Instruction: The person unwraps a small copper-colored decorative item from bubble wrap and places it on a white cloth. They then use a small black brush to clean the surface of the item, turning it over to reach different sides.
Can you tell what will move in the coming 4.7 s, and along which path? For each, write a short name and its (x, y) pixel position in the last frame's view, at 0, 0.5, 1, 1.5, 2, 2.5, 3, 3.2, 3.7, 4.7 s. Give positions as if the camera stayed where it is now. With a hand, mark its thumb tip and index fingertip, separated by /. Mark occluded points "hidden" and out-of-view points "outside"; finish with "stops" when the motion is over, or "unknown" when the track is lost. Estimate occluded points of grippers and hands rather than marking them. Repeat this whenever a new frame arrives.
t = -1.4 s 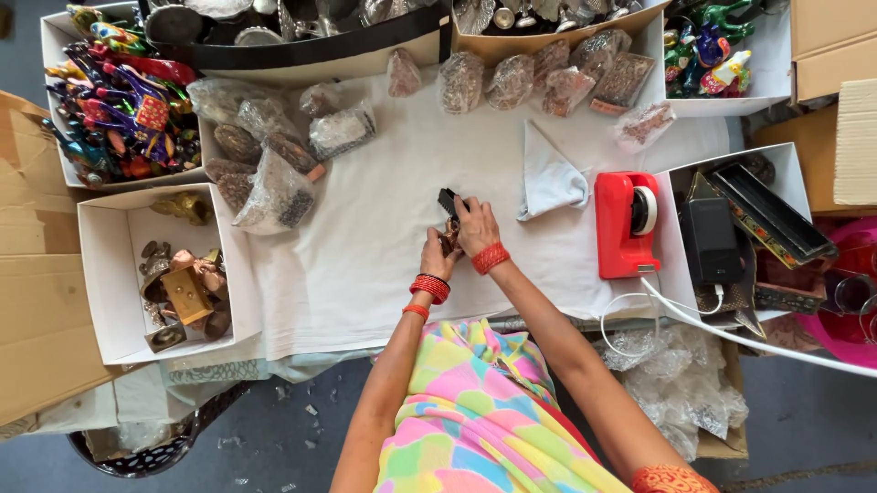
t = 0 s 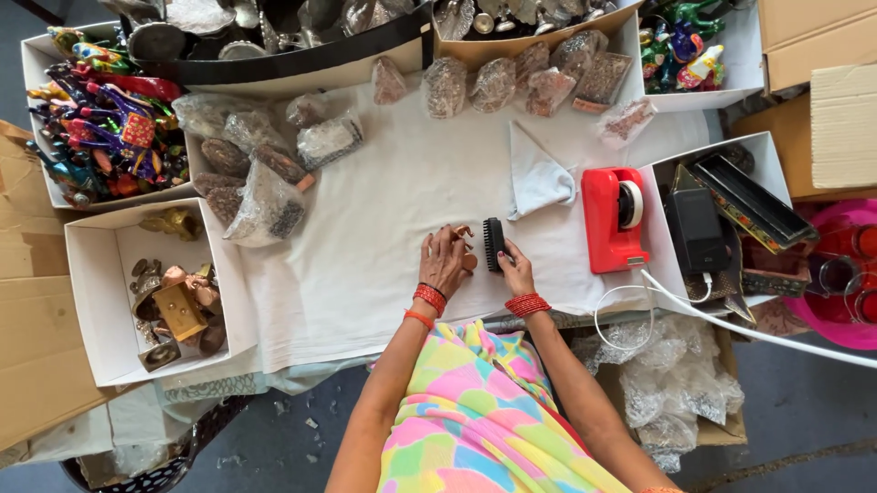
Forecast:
copper figurine: (462, 248) (454, 247) (439, 234) stops
small black brush: (493, 244) (495, 248) (473, 250) (451, 237) (462, 247) (451, 233) (440, 214) (460, 246) (451, 225) (457, 240)
left hand: (463, 266)/(462, 241) (447, 230)/(447, 229) (456, 257)/(420, 212) (443, 250)/(425, 222) stops
right hand: (499, 252)/(500, 236) (499, 255)/(501, 238) (481, 262)/(486, 234) (462, 256)/(458, 229) (476, 270)/(463, 243) (468, 257)/(449, 226) (453, 240)/(441, 210) (478, 274)/(459, 245) (461, 247)/(452, 218) (474, 265)/(456, 238)

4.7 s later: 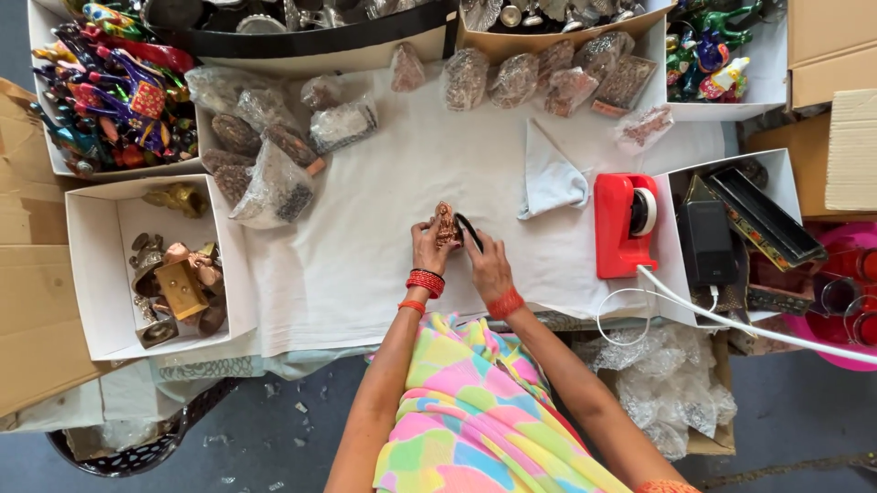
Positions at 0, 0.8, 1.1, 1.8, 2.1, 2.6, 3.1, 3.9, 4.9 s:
small black brush: (467, 231) (456, 209) (475, 248) (475, 249) (457, 208) (471, 218) (469, 248) (458, 224) (459, 226)
left hand: (452, 243)/(438, 212) (451, 243)/(437, 211) (454, 243)/(438, 213) (453, 243)/(438, 212) (452, 242)/(435, 212) (451, 241)/(433, 212) (451, 241)/(420, 215) stops
right hand: (483, 258)/(467, 229) (469, 232)/(457, 204) (486, 266)/(475, 242) (484, 269)/(475, 247) (473, 225)/(465, 199) (472, 232)/(483, 212) (470, 256)/(477, 238) (460, 228)/(464, 213) (457, 239)/(466, 219)

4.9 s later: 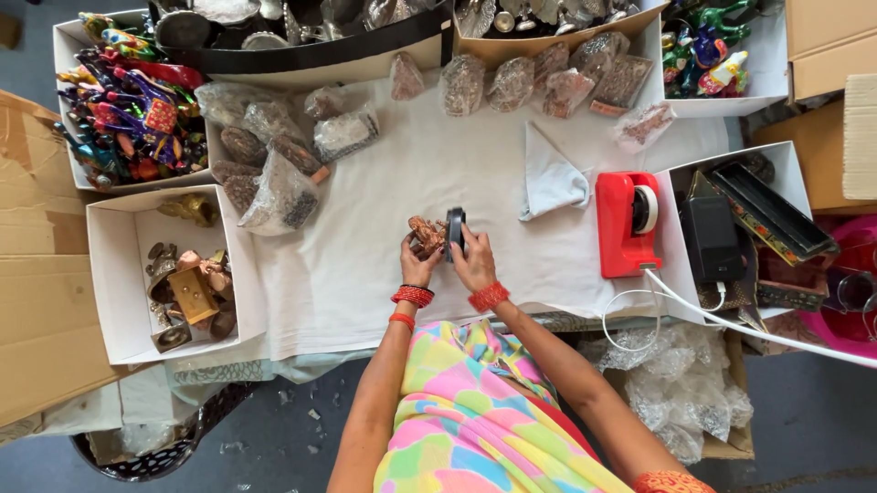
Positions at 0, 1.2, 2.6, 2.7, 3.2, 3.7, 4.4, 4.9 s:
copper figurine: (428, 234) (426, 235) (449, 243) (449, 240) (454, 243) (457, 239) (461, 238) (450, 243)
small black brush: (455, 233) (453, 227) (493, 254) (489, 251) (478, 249) (469, 256) (452, 252) (456, 243)
left hand: (441, 249)/(417, 229) (441, 250)/(416, 231) (451, 262)/(447, 235) (451, 258)/(447, 236) (448, 253)/(450, 238) (451, 255)/(448, 227) (446, 253)/(442, 225) (447, 250)/(441, 227)
right hand: (452, 246)/(461, 225) (452, 236)/(459, 212) (494, 266)/(501, 246) (490, 266)/(497, 244) (485, 267)/(486, 243) (475, 274)/(471, 249) (469, 272)/(451, 251) (469, 263)/(452, 239)

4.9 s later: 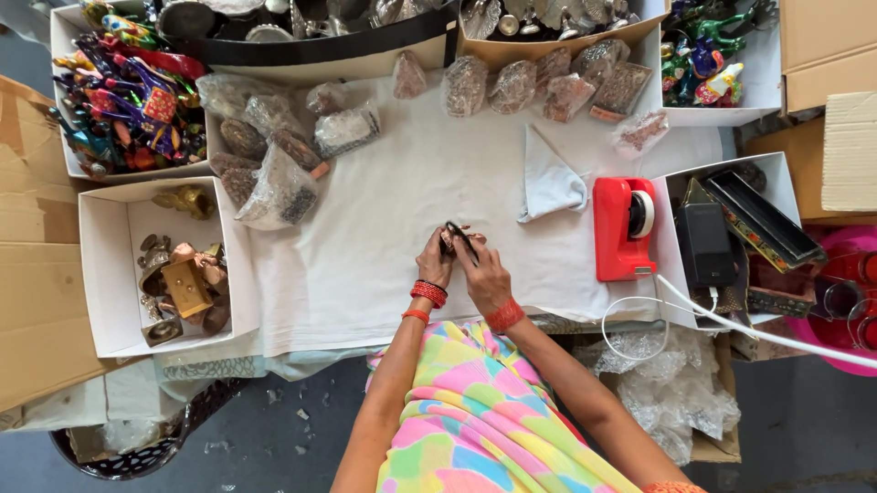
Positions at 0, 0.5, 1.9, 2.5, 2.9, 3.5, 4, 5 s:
copper figurine: (452, 241) (443, 234) (452, 237) (456, 239) (444, 229) (445, 228) (440, 228) (434, 217)
small black brush: (460, 241) (455, 217) (462, 241) (467, 242) (455, 236) (456, 225) (456, 216) (472, 250)
left hand: (449, 248)/(443, 225) (451, 245)/(435, 225) (451, 257)/(441, 235) (451, 260)/(443, 235) (437, 244)/(435, 221) (430, 247)/(432, 219) (434, 242)/(429, 220) (430, 232)/(412, 218)
right hand: (472, 261)/(457, 236) (462, 240)/(459, 212) (464, 261)/(466, 233) (463, 258)/(472, 232) (453, 246)/(465, 220) (451, 240)/(466, 217) (453, 231)/(469, 207) (474, 265)/(481, 238)

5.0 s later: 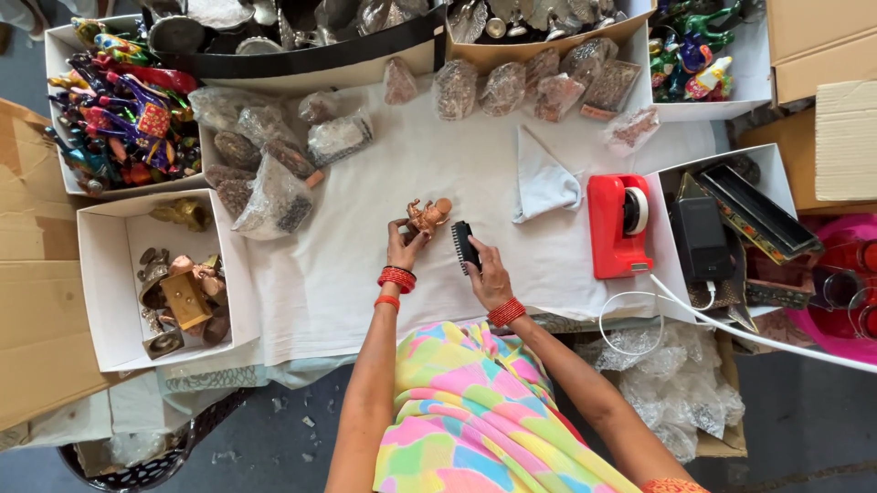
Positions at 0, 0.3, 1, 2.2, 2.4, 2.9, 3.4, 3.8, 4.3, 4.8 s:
copper figurine: (428, 216) (430, 216) (435, 225) (443, 223) (447, 224) (445, 223) (442, 221) (429, 225) (435, 225) (444, 223)
small black brush: (465, 246) (452, 243) (436, 242) (442, 229) (439, 226) (440, 240) (433, 228) (435, 197) (446, 213) (451, 243)
left hand: (424, 231)/(406, 218) (435, 237)/(405, 210) (427, 249)/(417, 215) (435, 248)/(426, 209) (436, 247)/(428, 210) (434, 246)/(425, 209) (435, 241)/(420, 216) (437, 245)/(421, 220) stops
right hand: (467, 262)/(473, 235) (455, 260)/(457, 232) (438, 263)/(441, 233) (446, 250)/(448, 222) (443, 252)/(445, 224) (442, 265)/(441, 237) (439, 255)/(435, 228) (441, 219)/(437, 193) (449, 237)/(447, 210) (453, 267)/(448, 242)

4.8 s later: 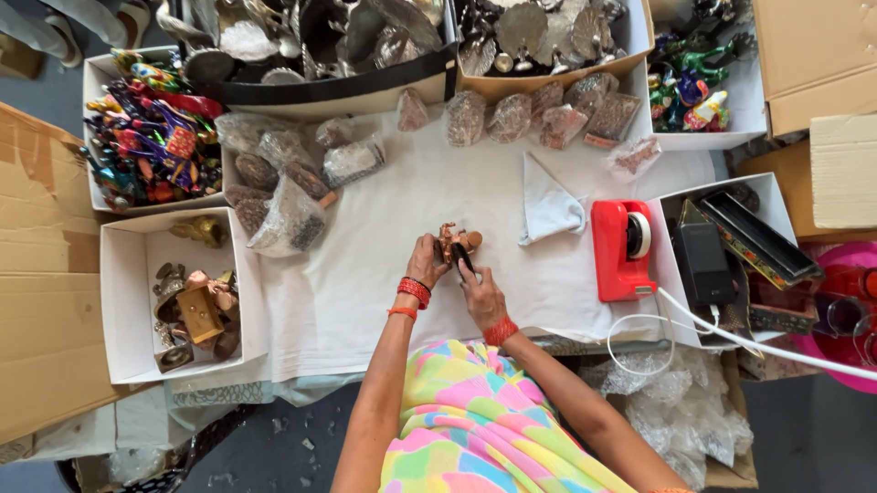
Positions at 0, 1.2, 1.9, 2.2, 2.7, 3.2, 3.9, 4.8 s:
small black brush: (462, 260) (468, 256) (460, 262) (466, 220) (464, 224) (454, 253) (455, 244) (461, 216)
right hand: (464, 284)/(459, 259) (470, 279)/(468, 253) (459, 282)/(464, 255) (466, 236)/(473, 210) (468, 244)/(465, 219) (460, 279)/(456, 252) (462, 266)/(456, 241) (465, 233)/(457, 210)

